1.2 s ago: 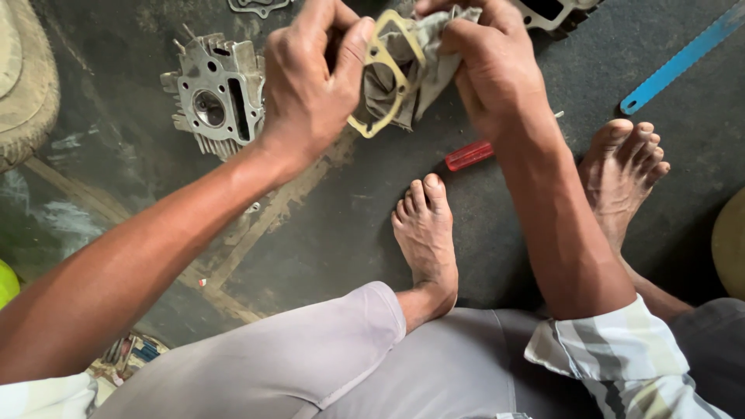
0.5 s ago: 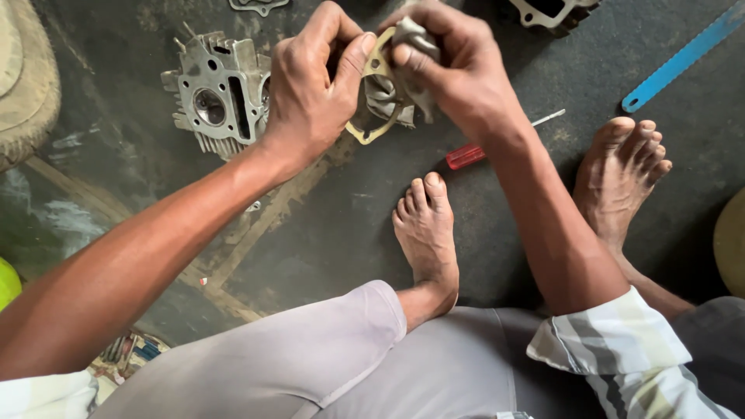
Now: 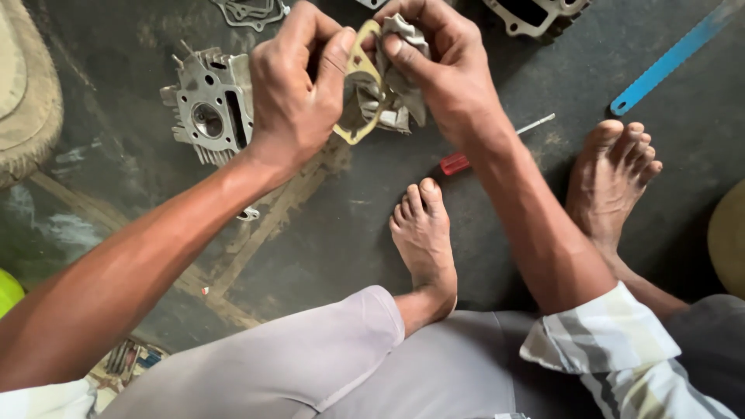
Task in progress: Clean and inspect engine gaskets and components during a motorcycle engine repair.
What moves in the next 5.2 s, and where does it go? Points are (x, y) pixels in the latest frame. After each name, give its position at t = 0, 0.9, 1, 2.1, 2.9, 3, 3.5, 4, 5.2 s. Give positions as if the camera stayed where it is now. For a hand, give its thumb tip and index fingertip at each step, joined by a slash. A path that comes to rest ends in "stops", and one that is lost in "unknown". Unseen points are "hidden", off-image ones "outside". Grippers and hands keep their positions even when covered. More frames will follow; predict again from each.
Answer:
yellow engine gasket: (365, 79) (357, 70) (355, 70) (358, 60) (360, 25) (362, 14) (361, 26) (362, 39) (375, 47)
grey cleaning rag: (403, 58) (372, 43) (370, 40) (380, 36) (423, 47) (433, 41) (404, 39) (408, 47) (421, 76)
left hand: (349, 30)/(333, 46) (340, 16)/(326, 35) (339, 17)/(324, 39) (344, 19)/(328, 36) outside/(306, 4) outside/(304, 9) outside/(329, 1) outside/(322, 13) (342, 1)/(333, 30)
right hand: (387, 34)/(383, 15) (386, 33)/outside (386, 34)/outside (386, 6)/(383, 2) (428, 32)/(433, 25) (445, 17)/(447, 7) (408, 7)/outside (415, 15)/(424, 11) (423, 38)/(399, 35)

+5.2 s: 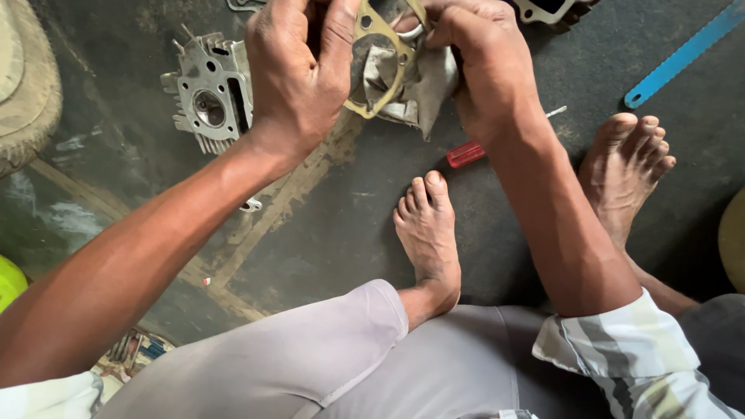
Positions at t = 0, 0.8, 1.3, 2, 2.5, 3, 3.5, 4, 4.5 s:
yellow engine gasket: (384, 41) (384, 43) (386, 41) (389, 34) (371, 26) (375, 35) (382, 31) (373, 31) (367, 9)
grey cleaning rag: (431, 72) (429, 74) (430, 73) (423, 77) (417, 45) (416, 48) (426, 45) (428, 38) (407, 72)
left hand: outside/(341, 23) outside/(337, 34) outside/(337, 34) outside/(326, 31) outside/(319, 39) outside/(335, 25) outside/(340, 22) outside/(327, 23) outside
right hand: (434, 32)/(409, 29) (437, 25)/(434, 42) (437, 29)/(419, 31) (445, 27)/(423, 20) (466, 13)/(451, 3) (414, 18)/(418, 15) (432, 28)/(421, 21) (420, 15)/(418, 7) (398, 68)/(393, 67)

